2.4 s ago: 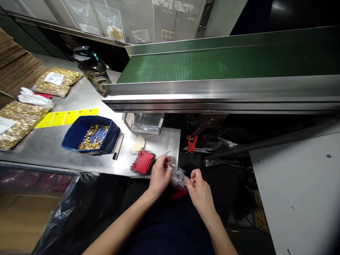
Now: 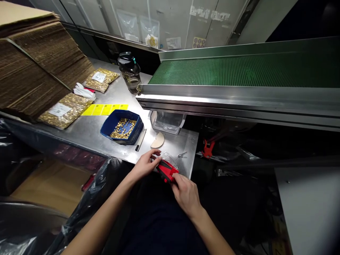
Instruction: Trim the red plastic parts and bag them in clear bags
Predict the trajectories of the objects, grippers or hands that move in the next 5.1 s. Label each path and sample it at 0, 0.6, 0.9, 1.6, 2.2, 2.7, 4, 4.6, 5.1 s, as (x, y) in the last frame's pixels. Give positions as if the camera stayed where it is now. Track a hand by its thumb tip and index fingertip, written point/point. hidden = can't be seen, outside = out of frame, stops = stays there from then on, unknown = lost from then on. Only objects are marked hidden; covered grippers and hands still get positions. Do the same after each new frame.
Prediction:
clear plastic bag: (164, 160) (168, 164) (170, 168) (178, 166) (173, 167) (173, 166) (175, 166) (172, 166) (175, 169)
red plastic case with black trim: (167, 171) (169, 170) (173, 173) (178, 171) (174, 170) (171, 163) (171, 162) (169, 166) (174, 174)
left hand: (163, 157)/(162, 154) (164, 159)/(165, 160) (165, 161)/(166, 163) (176, 173)/(176, 168) (180, 180)/(183, 182) (166, 156)/(167, 160) (167, 170)/(164, 176) (157, 156)/(149, 168) (175, 164)/(177, 174)
right hand: (175, 183)/(170, 180) (174, 180)/(175, 179) (175, 180)/(179, 188) (177, 176)/(178, 182) (178, 175)/(176, 179) (182, 163)/(183, 163) (186, 159)/(185, 164) (191, 161)/(193, 168) (176, 171)/(174, 176)

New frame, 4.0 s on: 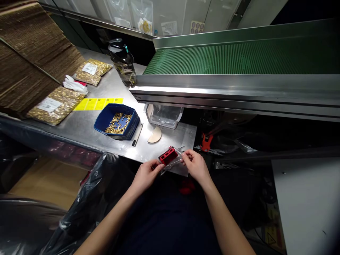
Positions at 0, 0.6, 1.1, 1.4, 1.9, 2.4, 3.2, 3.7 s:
clear plastic bag: (172, 161) (169, 161) (171, 164) (170, 176) (174, 202) (186, 202) (193, 197) (178, 186)
red plastic case with black trim: (168, 157) (165, 161) (170, 169) (169, 181) (172, 205) (184, 205) (192, 199) (177, 187)
left hand: (164, 165)/(161, 171) (152, 151)/(144, 164) (171, 159)/(173, 169) (178, 164)/(180, 152) (190, 192)/(190, 160) (189, 219)/(196, 187) (175, 178)/(190, 179) (170, 181)/(180, 163)
right hand: (183, 154)/(182, 159) (188, 155)/(190, 163) (173, 166)/(171, 171) (174, 157)/(172, 160) (191, 189)/(180, 180) (199, 200)/(206, 209) (194, 193)/(200, 202) (187, 196)/(191, 199)

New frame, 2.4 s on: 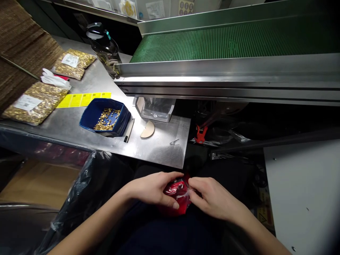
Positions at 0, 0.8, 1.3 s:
clear plastic bag: (178, 194) (184, 190) (169, 179)
red plastic case with black trim: (176, 197) (184, 191) (168, 181)
left hand: (180, 211)/(188, 179) (165, 172)/(182, 172) (159, 176)/(172, 156)
right hand: (192, 191)/(198, 200) (185, 185)/(192, 193) (178, 189)/(183, 191)

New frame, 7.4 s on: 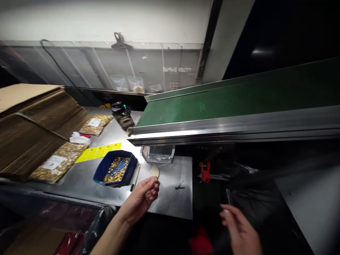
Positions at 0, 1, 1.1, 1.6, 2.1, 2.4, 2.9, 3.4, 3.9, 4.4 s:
small brass inserts: (156, 183) (200, 206) (199, 204) (203, 206) (213, 215) (216, 217) (216, 216) (215, 218) (214, 220) (220, 228)
left hand: (157, 180)/(157, 183) (202, 201)/(199, 208) (201, 201)/(200, 207) (206, 203)/(207, 210) (212, 212)/(211, 213) (216, 218)/(212, 212) (217, 218)/(212, 213) (218, 220)/(209, 213) (216, 220)/(209, 214) (222, 226)/(212, 210)

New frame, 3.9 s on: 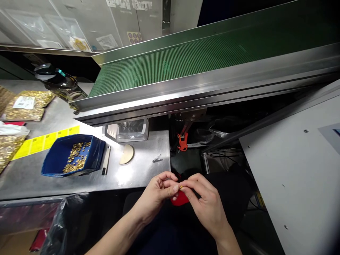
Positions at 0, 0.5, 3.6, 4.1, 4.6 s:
left hand: (181, 187)/(177, 182) (187, 191)/(180, 178) unknown
right hand: (185, 187)/(179, 187) (189, 192)/(183, 192) unknown

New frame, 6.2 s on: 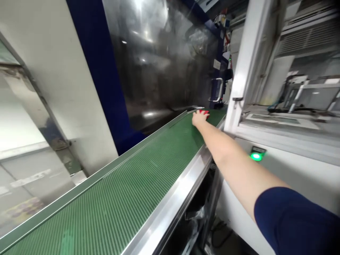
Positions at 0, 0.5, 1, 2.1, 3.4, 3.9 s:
red plastic case with black trim: (203, 113) (183, 115) hidden hidden hidden hidden
right hand: (191, 119)/(193, 115) (177, 119)/(179, 116) unknown

